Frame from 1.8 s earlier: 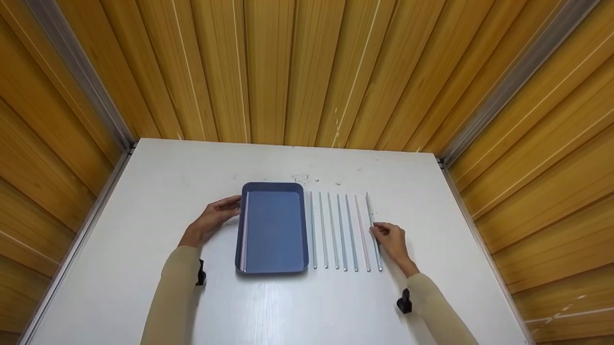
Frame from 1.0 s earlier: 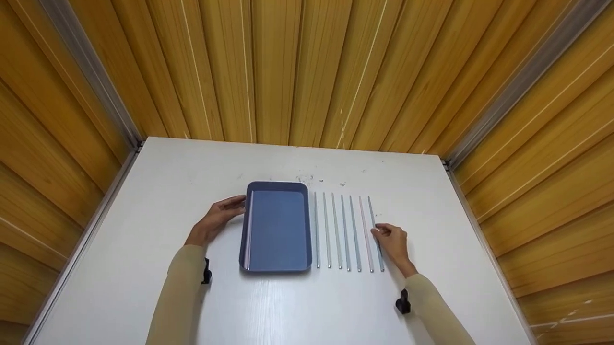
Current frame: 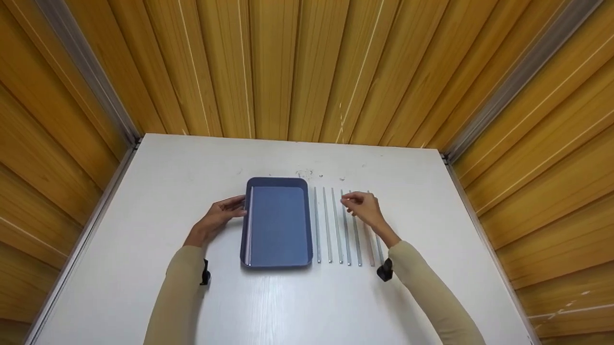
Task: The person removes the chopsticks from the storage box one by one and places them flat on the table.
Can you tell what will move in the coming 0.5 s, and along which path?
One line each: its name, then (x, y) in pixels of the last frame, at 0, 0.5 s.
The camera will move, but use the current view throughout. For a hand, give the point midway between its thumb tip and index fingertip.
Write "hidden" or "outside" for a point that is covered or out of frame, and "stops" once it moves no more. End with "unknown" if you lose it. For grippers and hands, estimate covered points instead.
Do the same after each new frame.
right hand: (348, 202) (298, 199)

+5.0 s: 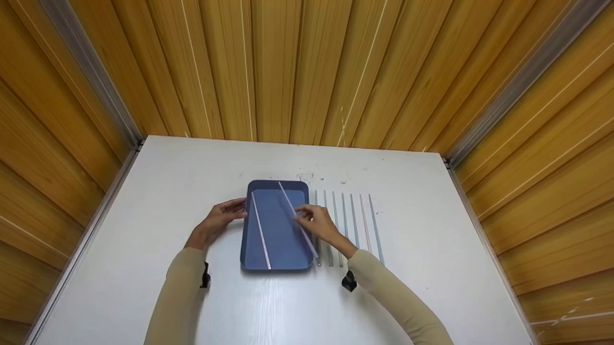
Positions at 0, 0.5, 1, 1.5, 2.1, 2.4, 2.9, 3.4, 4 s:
purple chopstick: (298, 218) (312, 217) (323, 216) (336, 217) (354, 221) (361, 222) (375, 223) (384, 229) (389, 233)
right hand: (299, 217) (312, 215) (324, 215) (338, 216) (356, 219) (363, 220) (378, 221) (386, 226) (392, 229)

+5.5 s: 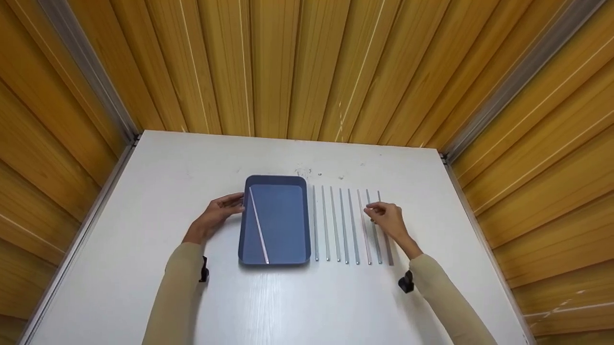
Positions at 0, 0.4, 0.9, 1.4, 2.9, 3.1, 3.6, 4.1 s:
pale pink chopstick: (258, 224) (258, 224) (258, 224) (258, 224) (268, 222) (272, 222) (276, 220) (280, 217)
right hand: (370, 211) (343, 204) (300, 202) (269, 216) (269, 219) (272, 219) (277, 217) (280, 212)

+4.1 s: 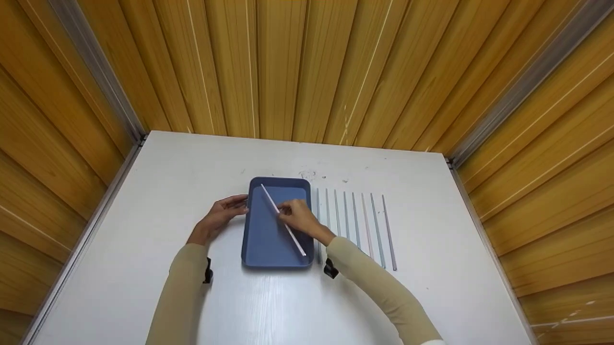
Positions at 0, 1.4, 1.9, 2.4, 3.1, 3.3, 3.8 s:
pale pink chopstick: (283, 219) (317, 216) (337, 216) (358, 220) (380, 226) (383, 228) (397, 230)
right hand: (284, 214) (317, 211) (338, 212) (359, 215) (383, 220) (387, 221) (401, 223)

